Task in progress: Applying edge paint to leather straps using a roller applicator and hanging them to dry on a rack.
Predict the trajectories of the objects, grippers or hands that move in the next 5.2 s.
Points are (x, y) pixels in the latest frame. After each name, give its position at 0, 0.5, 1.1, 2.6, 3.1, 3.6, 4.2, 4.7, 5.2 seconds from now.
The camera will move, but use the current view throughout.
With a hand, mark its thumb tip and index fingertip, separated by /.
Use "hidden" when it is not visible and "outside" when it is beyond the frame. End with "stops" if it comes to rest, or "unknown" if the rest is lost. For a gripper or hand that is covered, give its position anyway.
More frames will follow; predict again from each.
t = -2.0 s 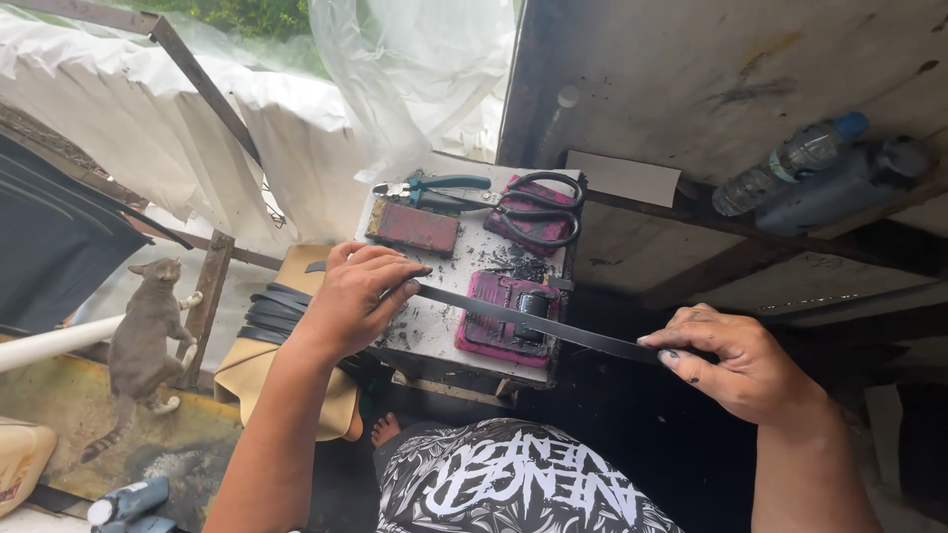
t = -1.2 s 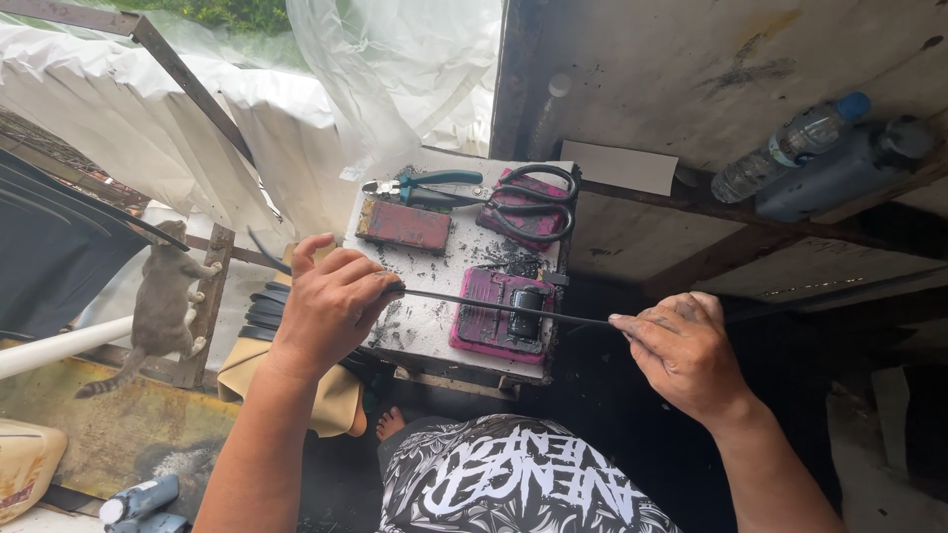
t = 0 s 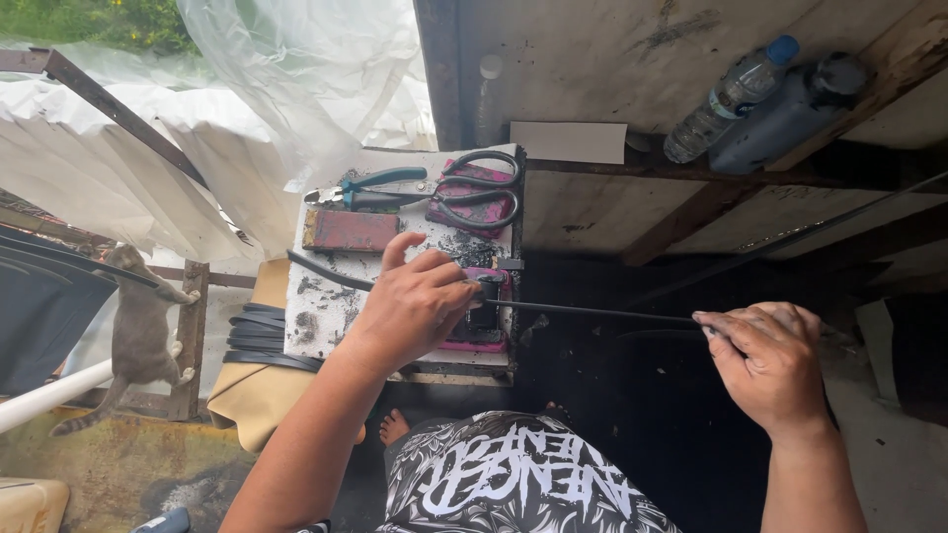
black leather strap: (607, 312) (603, 304) (588, 310) (511, 297) (510, 300) (561, 305) (611, 311) (607, 313) (598, 312)
left hand: (473, 290)/(466, 299) (479, 292)/(466, 285) (475, 283)/(472, 276) (349, 303)/(350, 296) (353, 299)/(352, 295) (407, 295)/(405, 294) (478, 295)/(463, 306) (471, 288)/(462, 284) (479, 274)/(467, 274)
right hand: (710, 329)/(699, 322) (703, 318)/(688, 307) (649, 304)/(620, 302) (577, 299)/(555, 297) (574, 303)/(554, 304) (635, 309)/(615, 310) (704, 325)/(683, 318) (692, 336)/(678, 316) (691, 316)/(652, 311)

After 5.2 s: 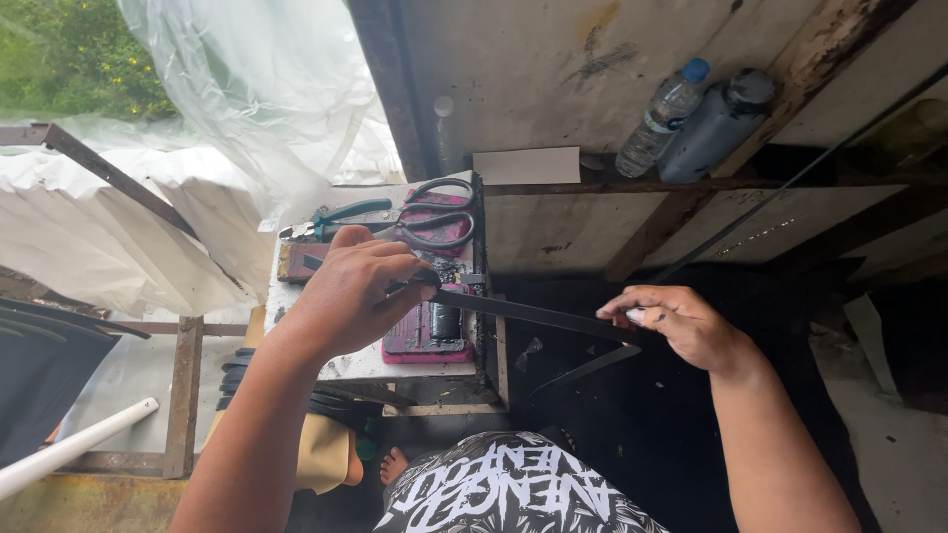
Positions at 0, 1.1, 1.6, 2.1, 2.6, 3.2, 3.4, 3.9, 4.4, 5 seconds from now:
black leather strap: (548, 317) (493, 306) (475, 315) (501, 317) (551, 324) (609, 330) (630, 323) (658, 341) (649, 297) (623, 261)
left hand: (432, 289)/(421, 291) (321, 313)/(320, 300) (311, 321)/(308, 315) (343, 324)/(343, 321) (399, 313)/(390, 327) (468, 319)/(454, 327) (485, 325)/(476, 317) (480, 320)/(482, 305) (470, 322)/(473, 303) (449, 324)/(455, 304)
right hand: (637, 314)/(603, 314) (567, 307)/(543, 304) (547, 312)/(531, 316) (585, 314)/(567, 316) (650, 330)/(632, 324) (725, 343)/(709, 335) (761, 342)/(748, 328) (810, 362)/(781, 344) (781, 324)/(763, 306) (734, 295)/(721, 276)

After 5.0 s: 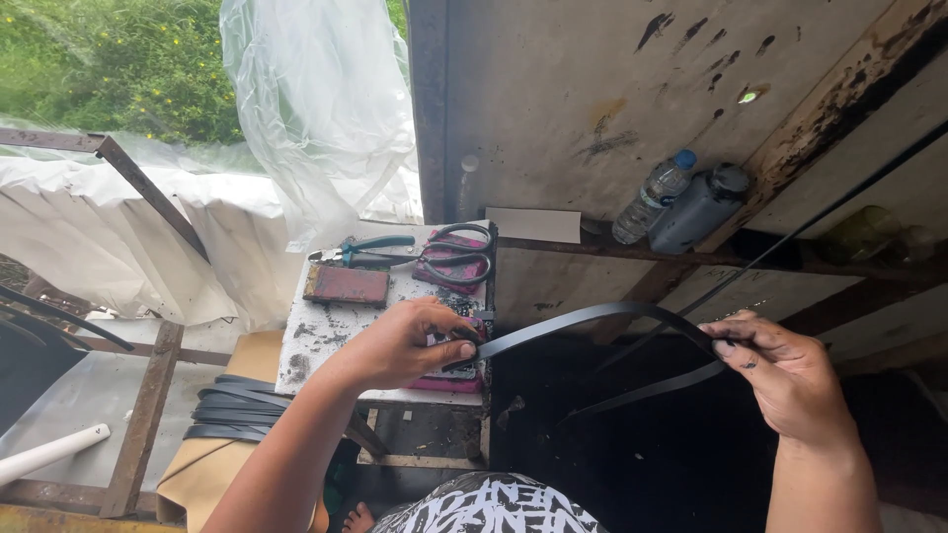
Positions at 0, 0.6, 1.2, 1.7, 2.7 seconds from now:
black leather strap: (630, 308) (525, 340) (513, 348) (550, 356) (675, 387)
left hand: (471, 350)/(474, 335) (389, 317)/(382, 320) (370, 337)/(365, 342) (421, 339)/(409, 353) (537, 362)/(536, 357)
right hand: (723, 348)/(712, 330) (613, 361)/(597, 345) (591, 355)/(578, 358) (640, 375)/(627, 364) (796, 419)/(781, 401)

